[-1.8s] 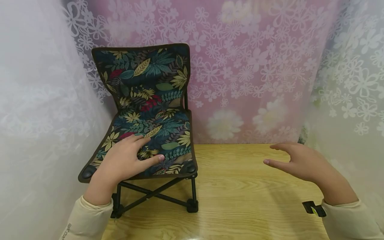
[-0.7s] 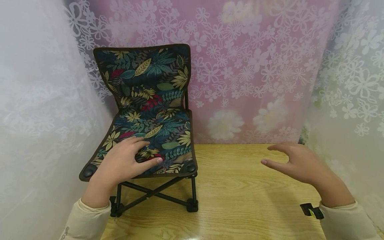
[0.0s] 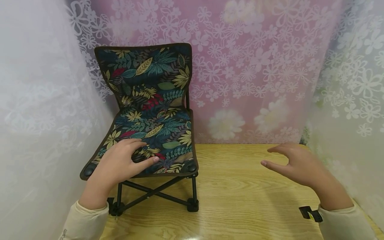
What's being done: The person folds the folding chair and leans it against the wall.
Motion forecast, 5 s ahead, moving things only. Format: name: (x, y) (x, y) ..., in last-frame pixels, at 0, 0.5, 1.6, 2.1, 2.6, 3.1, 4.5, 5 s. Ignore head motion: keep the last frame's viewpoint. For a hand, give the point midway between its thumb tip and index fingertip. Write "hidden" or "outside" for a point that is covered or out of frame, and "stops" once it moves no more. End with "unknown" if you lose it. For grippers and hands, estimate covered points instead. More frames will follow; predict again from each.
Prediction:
left hand: (156, 151) (154, 152) (148, 154) (144, 154) (142, 155) (138, 156) (129, 157) (127, 160)
right hand: (267, 156) (267, 153) (261, 153) (259, 153) (254, 152) (247, 151) (243, 151) (240, 151)

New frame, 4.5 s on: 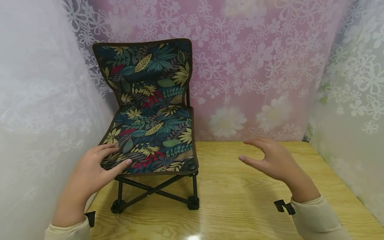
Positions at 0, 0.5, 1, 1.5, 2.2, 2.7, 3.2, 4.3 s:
left hand: (129, 156) (127, 158) (123, 161) (122, 164) (120, 167) (119, 170) stops
right hand: (245, 149) (241, 149) (238, 150) (233, 150) (225, 154) (224, 155) (220, 155) (208, 158)

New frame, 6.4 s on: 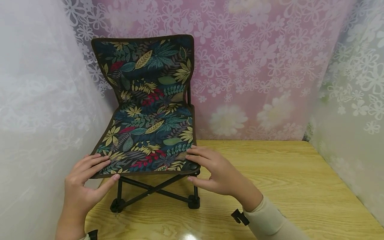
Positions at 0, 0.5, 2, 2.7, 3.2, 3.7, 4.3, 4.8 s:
right hand: (190, 168) (187, 168) (181, 169) stops

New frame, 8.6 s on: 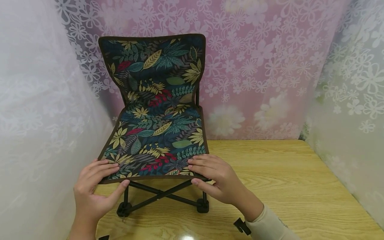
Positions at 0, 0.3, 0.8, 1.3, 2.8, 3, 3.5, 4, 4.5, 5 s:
leaf-patterned folding chair: (158, 120) (158, 121) (158, 120) (158, 120) (154, 121) (153, 120) (153, 121) (151, 121) stops

